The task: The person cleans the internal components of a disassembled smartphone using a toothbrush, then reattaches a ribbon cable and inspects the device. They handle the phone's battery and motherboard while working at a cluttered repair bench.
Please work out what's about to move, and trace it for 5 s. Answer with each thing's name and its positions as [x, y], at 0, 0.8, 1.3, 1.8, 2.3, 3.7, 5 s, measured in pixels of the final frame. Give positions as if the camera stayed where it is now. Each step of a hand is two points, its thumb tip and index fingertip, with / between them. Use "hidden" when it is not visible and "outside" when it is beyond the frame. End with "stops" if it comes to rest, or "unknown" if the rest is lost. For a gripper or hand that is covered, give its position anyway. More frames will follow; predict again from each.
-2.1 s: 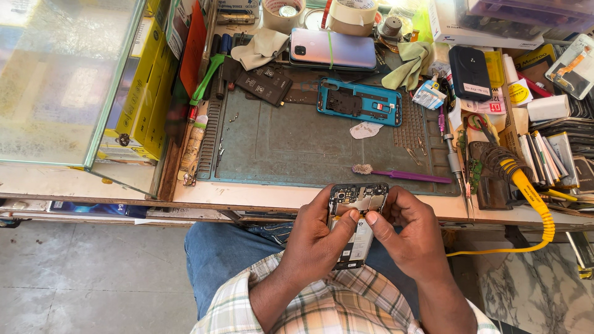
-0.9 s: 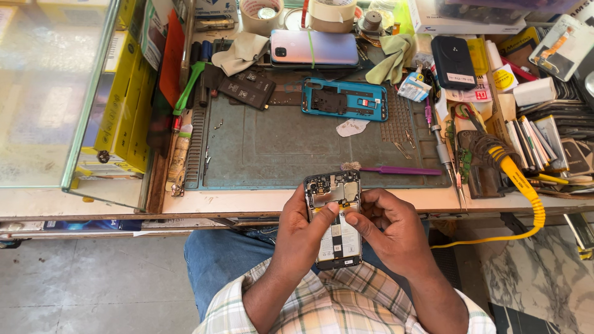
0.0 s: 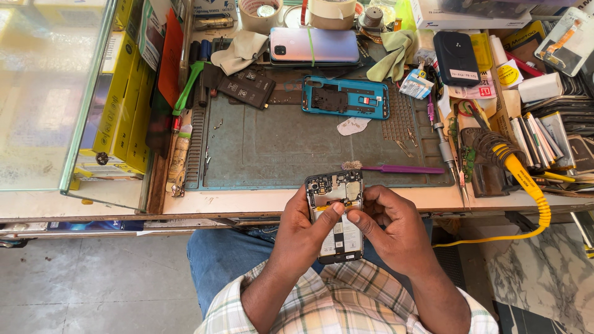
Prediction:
left hand: [340, 204]/[341, 189] [341, 204]/[340, 192] [342, 207]/[340, 194] [331, 197]/[340, 191] [335, 199]/[343, 190] [334, 200]/[343, 190] [299, 229]/[318, 156]
right hand: [351, 214]/[351, 206] [349, 215]/[350, 206] [350, 215]/[349, 204] [349, 212]/[349, 206] [353, 210]/[352, 205] [350, 210]/[345, 203] [340, 272]/[343, 186]

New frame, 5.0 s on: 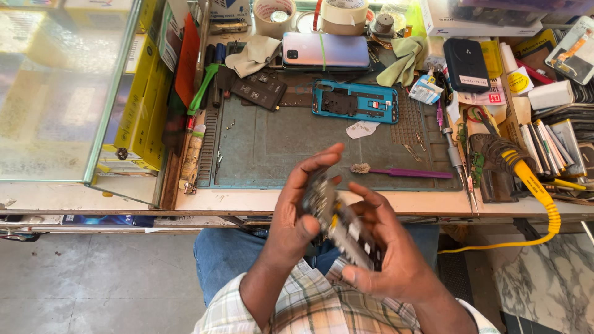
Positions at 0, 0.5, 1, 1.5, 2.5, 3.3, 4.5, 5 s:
disassembled black smartphone: [342, 223] [335, 233] [327, 208] [299, 179] [322, 164] [332, 171] stops
left hand: [312, 225]/[330, 157] [330, 224]/[326, 201] [332, 189]/[309, 180] [294, 198]/[288, 162] [331, 131]/[301, 138] [347, 138]/[312, 148] [349, 133]/[315, 145] [349, 130]/[316, 143]
right hand: [348, 271]/[353, 187] [366, 274]/[335, 220] [353, 249]/[324, 195] [317, 213]/[297, 146] [344, 165]/[333, 153] [345, 174]/[342, 160] [344, 175]/[346, 166] [344, 172]/[347, 166]

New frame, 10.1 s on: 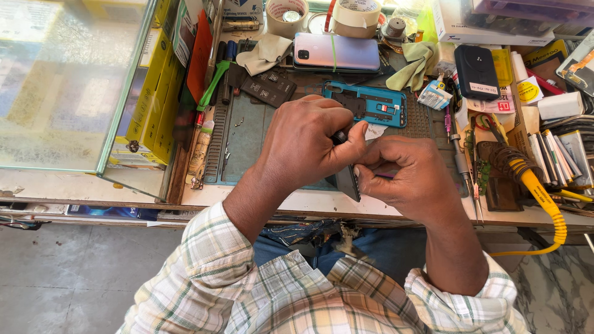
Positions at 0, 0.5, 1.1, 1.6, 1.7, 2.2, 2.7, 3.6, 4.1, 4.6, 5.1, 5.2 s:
disassembled black smartphone: [345, 173] [335, 161] [330, 155] [328, 151] [328, 151] [330, 150] [333, 148] [332, 154] [333, 153] stops
purple toothbrush: hidden [408, 180] [418, 186] [424, 186] stops
left hand: [364, 128]/[332, 140] [362, 124]/[313, 139] [321, 102]/[325, 108] [313, 106]/[323, 79] [312, 110]/[323, 78] [318, 107]/[326, 87] [324, 100]/[328, 86] [285, 121]/[306, 123] [289, 127]/[305, 124] [294, 129]/[306, 123] stops
right hand: [358, 174]/[365, 171] [347, 184]/[351, 161] [342, 179]/[347, 167] [343, 178]/[346, 164] [343, 177]/[346, 163] [341, 177]/[347, 165] [347, 179]/[348, 169] [352, 171]/[360, 148] [353, 168]/[364, 143] [355, 164]/[372, 140] stops

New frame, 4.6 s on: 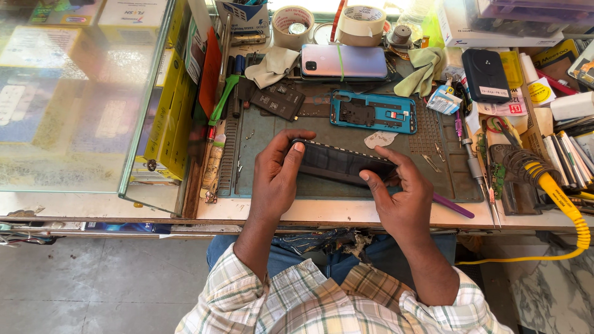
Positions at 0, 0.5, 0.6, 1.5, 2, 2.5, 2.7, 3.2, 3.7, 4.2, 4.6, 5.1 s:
left hand: [299, 143]/[310, 135] [302, 145]/[313, 136] [302, 145]/[312, 136] [301, 144]/[312, 136] [300, 142]/[312, 135] [300, 141]/[312, 133] [299, 142]/[312, 134] [300, 141]/[312, 133] [299, 141]/[312, 133] [299, 141]/[312, 133] [278, 138]/[311, 133] [265, 143]/[310, 130]

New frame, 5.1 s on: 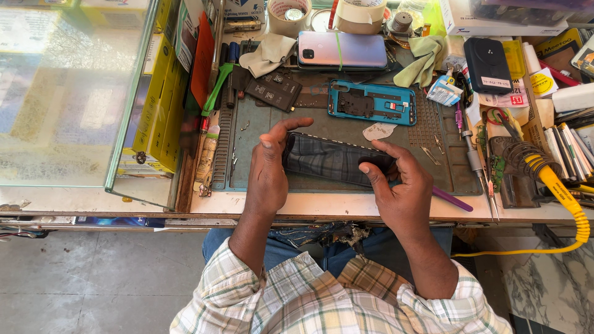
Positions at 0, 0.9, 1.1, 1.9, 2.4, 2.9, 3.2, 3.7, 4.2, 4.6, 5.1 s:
left hand: [261, 136]/[307, 121] [272, 130]/[308, 123] [275, 128]/[308, 123] [298, 141]/[308, 123] [302, 142]/[309, 125] [303, 142]/[308, 125] [303, 141]/[310, 124] [305, 142]/[311, 125] [305, 141]/[310, 125] [305, 141]/[311, 124] [310, 146]/[312, 125]

